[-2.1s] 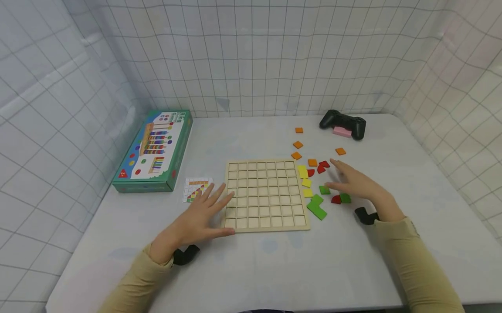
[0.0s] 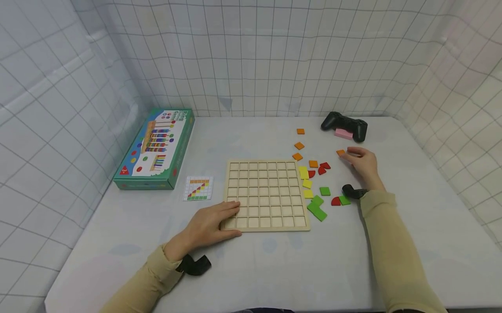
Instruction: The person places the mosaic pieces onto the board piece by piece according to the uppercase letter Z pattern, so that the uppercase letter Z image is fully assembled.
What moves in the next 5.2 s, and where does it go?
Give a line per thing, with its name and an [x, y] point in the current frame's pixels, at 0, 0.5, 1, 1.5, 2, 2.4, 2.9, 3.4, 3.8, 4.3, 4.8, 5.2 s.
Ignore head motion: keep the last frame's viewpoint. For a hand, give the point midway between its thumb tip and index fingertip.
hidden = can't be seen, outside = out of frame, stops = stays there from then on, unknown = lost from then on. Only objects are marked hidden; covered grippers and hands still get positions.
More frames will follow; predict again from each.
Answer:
orange square tile: [341, 153] [341, 154] [321, 143] [273, 142] [246, 161] [244, 171] stops
right hand: [336, 151] [334, 152] [314, 141] [266, 141] [238, 160] [234, 170] [234, 173] [243, 162] [270, 145] [289, 146] [291, 150] [290, 153]

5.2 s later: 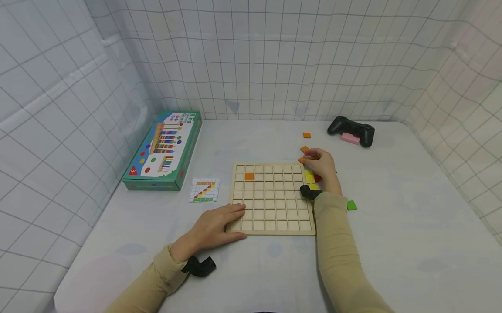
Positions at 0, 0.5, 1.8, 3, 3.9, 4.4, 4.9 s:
orange square tile: [303, 161] [303, 160] [273, 160] [259, 177] stops
right hand: [295, 156] [295, 157] [267, 156] [250, 173] [296, 146] [311, 151] [313, 156]

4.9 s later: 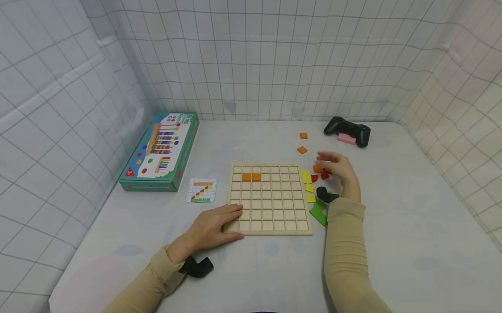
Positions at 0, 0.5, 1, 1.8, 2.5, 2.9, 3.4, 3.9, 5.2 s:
orange square tile: [318, 169] [318, 169] [317, 168] [317, 165] [281, 162] [269, 172] [266, 176] stops
right hand: [310, 156] [311, 160] [310, 164] [307, 164] [276, 159] [263, 167] [259, 172] [262, 169] [297, 149]

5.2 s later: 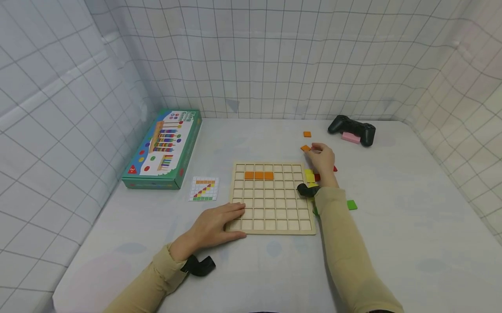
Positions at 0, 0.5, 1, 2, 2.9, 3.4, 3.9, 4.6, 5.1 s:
orange square tile: [305, 148] [306, 148] [306, 149] [302, 150] [279, 174] stops
right hand: [301, 148] [299, 148] [300, 150] [295, 150] [272, 171] [271, 172] [280, 153] [299, 140] [301, 136]

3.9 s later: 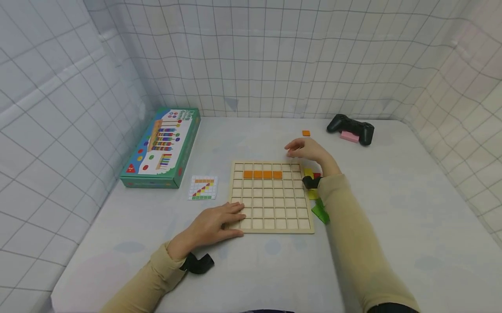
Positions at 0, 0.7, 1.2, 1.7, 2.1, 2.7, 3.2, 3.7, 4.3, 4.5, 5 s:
orange square tile: [306, 133] [306, 133] [306, 133] [306, 133] [306, 140] [302, 153] [290, 171] [287, 175] stops
right hand: [278, 152] [298, 139] [300, 135] [296, 134] [297, 141] [295, 151] [284, 167] [279, 170] [278, 170] [279, 162] [309, 150]

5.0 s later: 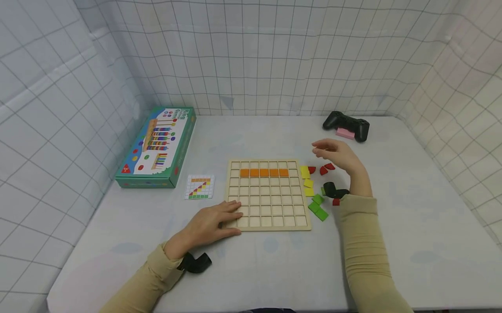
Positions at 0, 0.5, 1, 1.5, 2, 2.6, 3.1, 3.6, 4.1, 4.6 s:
red quarter-circle tile: [329, 166] [329, 166] [329, 166] [329, 165] [329, 165] [328, 161] [287, 173] [275, 181] stops
right hand: [305, 148] [319, 155] [323, 159] [322, 163] [321, 165] [318, 166] [279, 171] [268, 178] [267, 178] [282, 165]

